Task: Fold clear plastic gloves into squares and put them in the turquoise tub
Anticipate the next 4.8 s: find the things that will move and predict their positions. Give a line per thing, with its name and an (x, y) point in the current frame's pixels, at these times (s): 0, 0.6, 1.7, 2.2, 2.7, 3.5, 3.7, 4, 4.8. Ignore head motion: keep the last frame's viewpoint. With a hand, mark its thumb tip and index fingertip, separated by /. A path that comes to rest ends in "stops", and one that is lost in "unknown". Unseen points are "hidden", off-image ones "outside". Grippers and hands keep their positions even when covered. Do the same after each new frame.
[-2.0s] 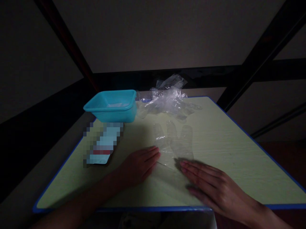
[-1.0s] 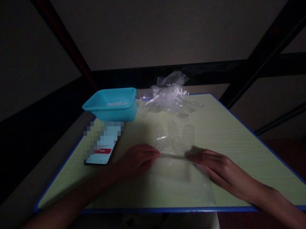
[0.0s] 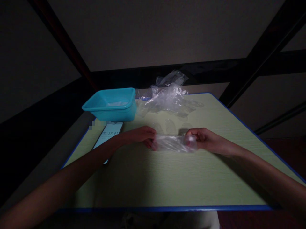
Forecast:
clear plastic glove: (175, 141) (174, 141) (174, 140) (174, 136) stops
left hand: (159, 139)/(154, 142) (160, 140)/(154, 142) (162, 138)/(156, 137) (158, 135)/(156, 130) (171, 159)/(173, 138) (174, 164)/(174, 141) (174, 165)/(174, 141) (174, 165)/(175, 142) (173, 165)/(177, 143)
right hand: (185, 147)/(190, 145) (182, 143)/(184, 140) (182, 134)/(185, 132) (187, 133)/(189, 125) (187, 136)/(188, 125) (194, 153)/(203, 150) (192, 154)/(198, 155) (188, 153)/(189, 153) (199, 148)/(192, 147)

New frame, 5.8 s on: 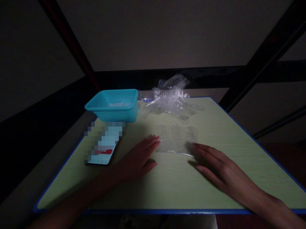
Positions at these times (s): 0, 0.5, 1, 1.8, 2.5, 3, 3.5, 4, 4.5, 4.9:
clear plastic glove: (176, 139) (177, 139) (177, 140) (177, 142) (177, 142) (177, 141) (178, 140) (178, 139) (195, 155) (183, 167)
left hand: (155, 162)/(162, 143) (158, 170)/(165, 153) (157, 169)/(162, 155) (154, 165)/(159, 160) (154, 164)/(163, 158) (160, 162)/(167, 155) (166, 158)/(167, 155) (162, 152)/(163, 154) (163, 146)/(164, 150) (159, 142)/(157, 145)
right hand: (198, 166)/(189, 149) (196, 184)/(189, 155) (197, 183)/(191, 155) (209, 182)/(200, 155) (206, 165)/(194, 157) (201, 162)/(190, 159) (199, 157)/(191, 158) (201, 151)/(195, 152) (232, 148)/(228, 150) (195, 142)/(196, 148)

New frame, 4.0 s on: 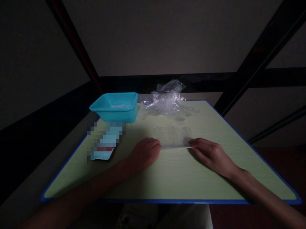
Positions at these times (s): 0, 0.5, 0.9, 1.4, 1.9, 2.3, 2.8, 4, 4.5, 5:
clear plastic glove: (173, 138) (184, 148) (176, 161) (170, 153) (170, 153) (170, 153) (170, 153) (170, 153) (169, 153) (172, 149)
left hand: (158, 150)/(159, 151) (157, 140)/(158, 143) (155, 139)/(153, 142) (153, 135)/(156, 129) (163, 149)/(165, 137) (162, 148)/(166, 137) (164, 150)/(167, 138) (154, 136)/(155, 130) (145, 140)/(154, 136) (145, 141)/(156, 138)
right hand: (193, 148)/(187, 149) (213, 141)/(211, 144) (186, 139)/(189, 145) (179, 131)/(176, 130) (173, 144)/(168, 138) (172, 145)/(169, 140) (170, 147)/(166, 141) (182, 140)/(178, 141) (184, 140)/(179, 139) (178, 135)/(173, 130)

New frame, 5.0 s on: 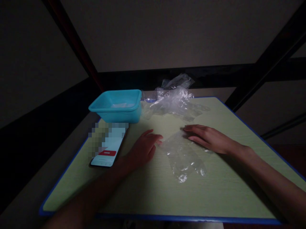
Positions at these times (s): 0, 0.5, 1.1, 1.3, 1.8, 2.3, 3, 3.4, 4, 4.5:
left hand: (152, 145)/(164, 141) (159, 158)/(167, 164) (163, 167)/(173, 174) (165, 152)/(173, 147) (165, 145)/(171, 138) (165, 145)/(170, 137) (160, 143)/(166, 136) (162, 148)/(170, 146) (164, 150)/(170, 151) (163, 150)/(170, 151)
right hand: (188, 137)/(182, 131) (177, 129)/(169, 127) (178, 133)/(170, 132) (192, 127)/(181, 125) (183, 140)/(173, 134) (191, 141)/(182, 136) (196, 140)/(190, 135) (186, 144)/(180, 128) (197, 143)/(191, 124) (198, 143)/(191, 125)

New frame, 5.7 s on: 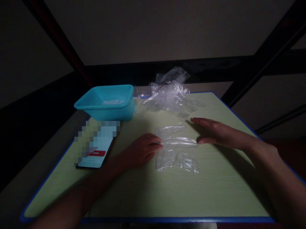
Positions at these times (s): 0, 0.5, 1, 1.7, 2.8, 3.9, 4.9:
clear plastic glove: (175, 148) (174, 148) (174, 148) (173, 147) (172, 143) (172, 142) (174, 139)
left hand: (156, 149)/(163, 150) (155, 148)/(163, 150) (153, 149)/(161, 151) (158, 167)/(154, 170) (162, 170)/(161, 158) (158, 155)/(163, 155) (158, 143)/(151, 153)
right hand: (196, 140)/(188, 121) (196, 139)/(188, 122) (191, 143)/(180, 138) (175, 165)/(178, 165) (175, 158)/(168, 155) (197, 157)/(184, 152) (189, 143)/(196, 153)

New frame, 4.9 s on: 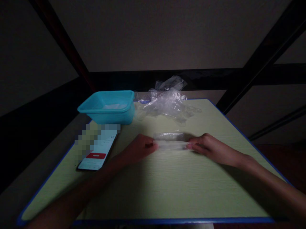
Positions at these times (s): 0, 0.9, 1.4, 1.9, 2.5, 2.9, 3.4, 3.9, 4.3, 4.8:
left hand: (157, 147)/(150, 156) (157, 140)/(154, 140) (156, 141)/(155, 132) (154, 141)/(155, 131) (152, 137)/(152, 129) (169, 153)/(165, 135) (171, 156)/(166, 136) unknown
right hand: (186, 146)/(192, 156) (184, 144)/(182, 137) (186, 145)/(183, 136) (186, 145)/(183, 137) (185, 144)/(183, 137) (185, 143)/(183, 134) (191, 146)/(186, 134) stops

